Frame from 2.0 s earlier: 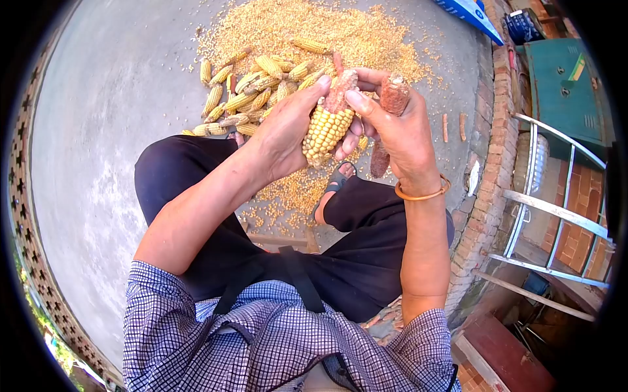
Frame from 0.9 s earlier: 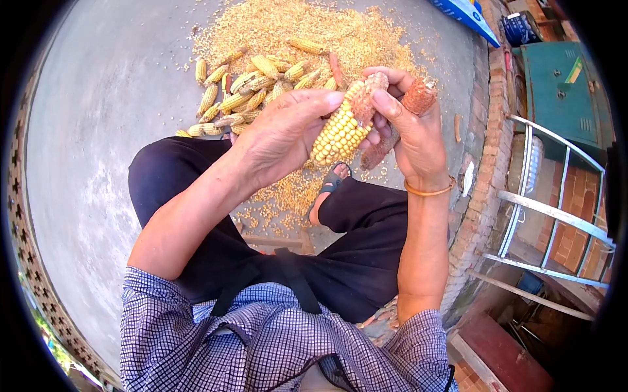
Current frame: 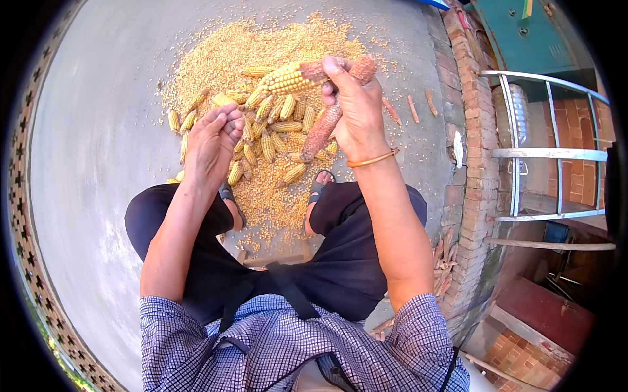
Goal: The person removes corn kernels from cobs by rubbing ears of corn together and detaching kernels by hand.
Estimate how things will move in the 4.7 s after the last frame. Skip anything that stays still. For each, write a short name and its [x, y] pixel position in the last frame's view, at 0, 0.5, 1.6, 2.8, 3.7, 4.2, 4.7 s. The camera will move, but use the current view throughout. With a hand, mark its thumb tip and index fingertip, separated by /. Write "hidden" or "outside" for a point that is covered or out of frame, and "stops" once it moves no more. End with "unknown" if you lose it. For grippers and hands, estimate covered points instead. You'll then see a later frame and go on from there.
partly shelled yellow ear of corn: [292, 76] [299, 75] [253, 98] [235, 111] [242, 121] [248, 121] [265, 126]
bare reddish corn cob: [336, 111] [301, 125] [305, 109] [269, 134] [270, 143] [294, 126] [310, 127]
left hand: [223, 111]/[236, 106] [292, 80]/[316, 64] [256, 121]/[259, 100] [223, 105]/[251, 101] [230, 98]/[259, 113] [235, 103]/[272, 112] [244, 104]/[280, 113]
right hand: [328, 60]/[328, 63] [288, 79]/[295, 81] [272, 86]/[267, 67] [238, 117]/[243, 70] [241, 118]/[245, 94] [272, 95]/[263, 75] [280, 92]/[279, 90]

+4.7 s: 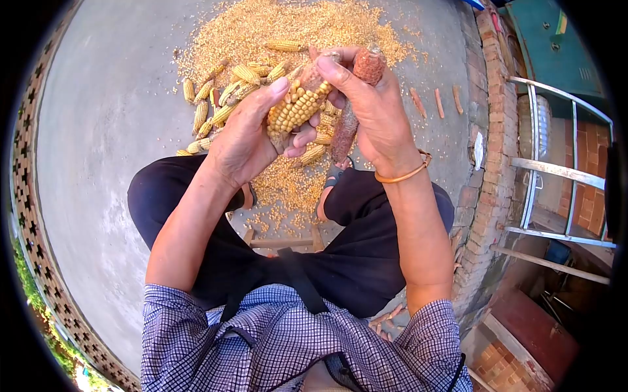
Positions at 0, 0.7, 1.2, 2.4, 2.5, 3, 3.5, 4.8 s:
bare reddish corn cob: [354, 110] [344, 111] [339, 114] [335, 111] [337, 110] [333, 114] [334, 112] [343, 118]
left hand: [276, 73]/[317, 89] [297, 85]/[321, 104] [287, 80]/[310, 103] [287, 89]/[318, 100] [286, 85]/[318, 98] [293, 95]/[312, 94] [281, 87]/[318, 96] [294, 87]/[321, 100]
right hand: [325, 64]/[321, 62] [313, 66]/[310, 71] [314, 68]/[310, 75] [321, 66]/[308, 60] [323, 66]/[311, 60] [316, 68]/[305, 65] [323, 62]/[306, 65] [321, 71]/[319, 75]

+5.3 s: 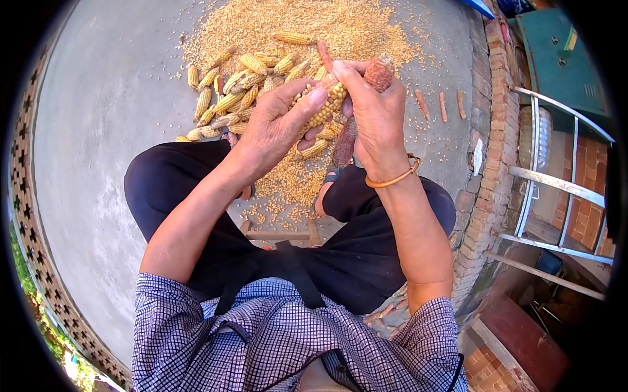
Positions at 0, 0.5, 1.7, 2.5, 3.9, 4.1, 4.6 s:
left hand: [323, 90]/[335, 97] [318, 84]/[335, 100] [293, 71]/[318, 79] [307, 78]/[335, 83] [308, 81]/[332, 96] [313, 91]/[327, 100] [305, 85]/[315, 99]
right hand: [339, 66]/[337, 74] [343, 69]/[339, 78] [352, 60]/[351, 69] [357, 55]/[345, 62] [339, 60]/[335, 68] [337, 62]/[332, 69] [328, 65]/[327, 73]

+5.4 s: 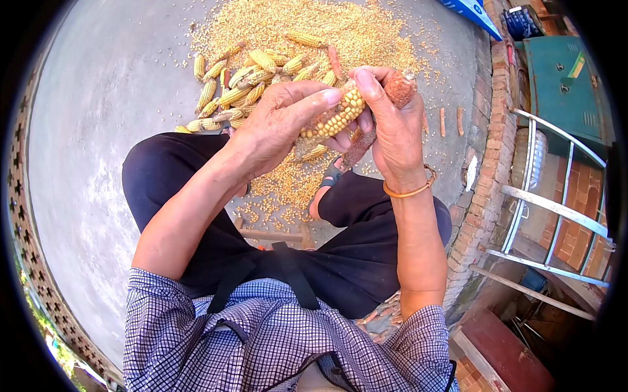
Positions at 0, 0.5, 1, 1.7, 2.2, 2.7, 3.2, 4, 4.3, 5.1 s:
partly shelled yellow ear of corn: [336, 115] [338, 114] [348, 109] [348, 108] [349, 109] [347, 115] [347, 112] [341, 112] [336, 110] [334, 109]
left hand: [339, 91]/[356, 111] [331, 92]/[354, 109] [323, 92]/[334, 91] [328, 96]/[346, 96] [337, 107]/[347, 96] [331, 95]/[360, 105] [334, 114]/[360, 103] [328, 94]/[343, 89] [335, 99]/[344, 86] [320, 84]/[339, 79]
right hand: [362, 75]/[352, 77] [365, 73]/[354, 74] [389, 69]/[371, 70] [382, 68]/[371, 75] [377, 69]/[368, 70] [375, 75]/[362, 73] [376, 72]/[364, 72] [358, 82]/[347, 72] [347, 83]/[345, 76] [355, 81]/[353, 65]

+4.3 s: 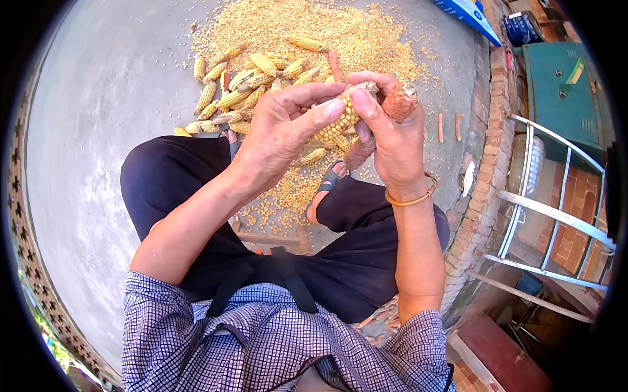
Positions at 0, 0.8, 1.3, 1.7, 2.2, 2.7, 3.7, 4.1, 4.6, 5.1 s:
left hand: [341, 107]/[349, 93] [326, 90]/[344, 85] [336, 101]/[344, 87] [336, 99]/[348, 83] [321, 91]/[347, 87] [338, 107]/[348, 95] [324, 105]/[345, 93] [336, 113]/[348, 95] [334, 110]/[346, 98] [330, 112]/[346, 103]
right hand: [353, 91]/[350, 83] [361, 89]/[359, 72] [353, 89]/[354, 77] [360, 87]/[355, 77] [367, 87]/[359, 81] [371, 84]/[368, 83] [367, 82]/[369, 84] [361, 90]/[365, 86] [360, 92]/[364, 88] [361, 94]/[367, 91]

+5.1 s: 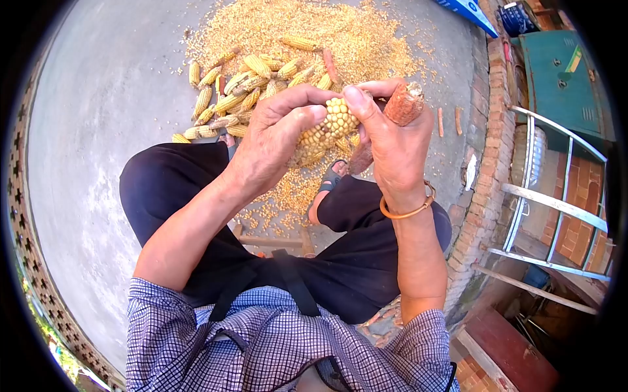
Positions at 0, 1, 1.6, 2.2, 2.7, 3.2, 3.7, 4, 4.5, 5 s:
partly shelled yellow ear of corn: [327, 128] [327, 134] [325, 135] [335, 130] [340, 133] [309, 87] stops
bare reddish corn cob: [380, 131] [382, 132] [383, 129] [385, 127] [385, 126] [357, 140] [348, 145] stops
left hand: [318, 114]/[335, 104] [325, 119]/[336, 107] [319, 116]/[337, 105] [312, 99]/[335, 100] [327, 115]/[344, 104] [288, 70]/[307, 60] [287, 68]/[302, 58] [281, 64]/[301, 56] [288, 62]/[310, 54] [288, 65]/[308, 52]
right hand: [349, 93]/[355, 90] [346, 94]/[351, 93] [345, 94]/[350, 95] [357, 92]/[358, 87] [368, 86]/[359, 79] [318, 110]/[325, 88] [302, 126]/[317, 91] [322, 109]/[316, 90] [316, 115]/[311, 96] [313, 120]/[314, 100]

